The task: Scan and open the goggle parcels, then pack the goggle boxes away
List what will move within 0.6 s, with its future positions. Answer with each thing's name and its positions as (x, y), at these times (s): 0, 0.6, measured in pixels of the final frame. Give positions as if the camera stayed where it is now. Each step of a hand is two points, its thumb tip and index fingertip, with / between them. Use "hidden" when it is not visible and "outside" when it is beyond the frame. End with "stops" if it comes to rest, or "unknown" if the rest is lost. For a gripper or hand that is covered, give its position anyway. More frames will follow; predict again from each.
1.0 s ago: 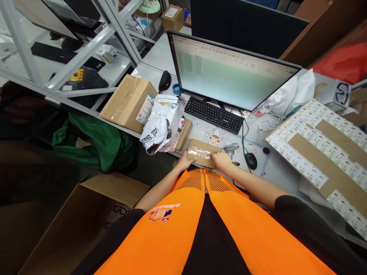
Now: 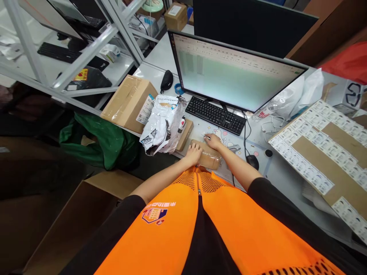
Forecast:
left hand: (198, 165)/(201, 153) (193, 174)/(194, 173)
right hand: (205, 138)/(206, 135) (203, 158)/(203, 147)

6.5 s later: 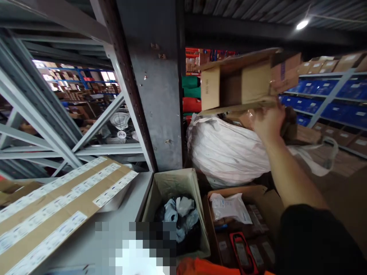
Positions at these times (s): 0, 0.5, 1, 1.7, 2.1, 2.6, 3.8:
small taped cardboard parcel: (252, 118) (216, 102) hidden hidden hidden hidden hidden
right hand: (259, 109)/(258, 103) (224, 110)/(226, 103) (203, 116)/(204, 109) outside outside unknown

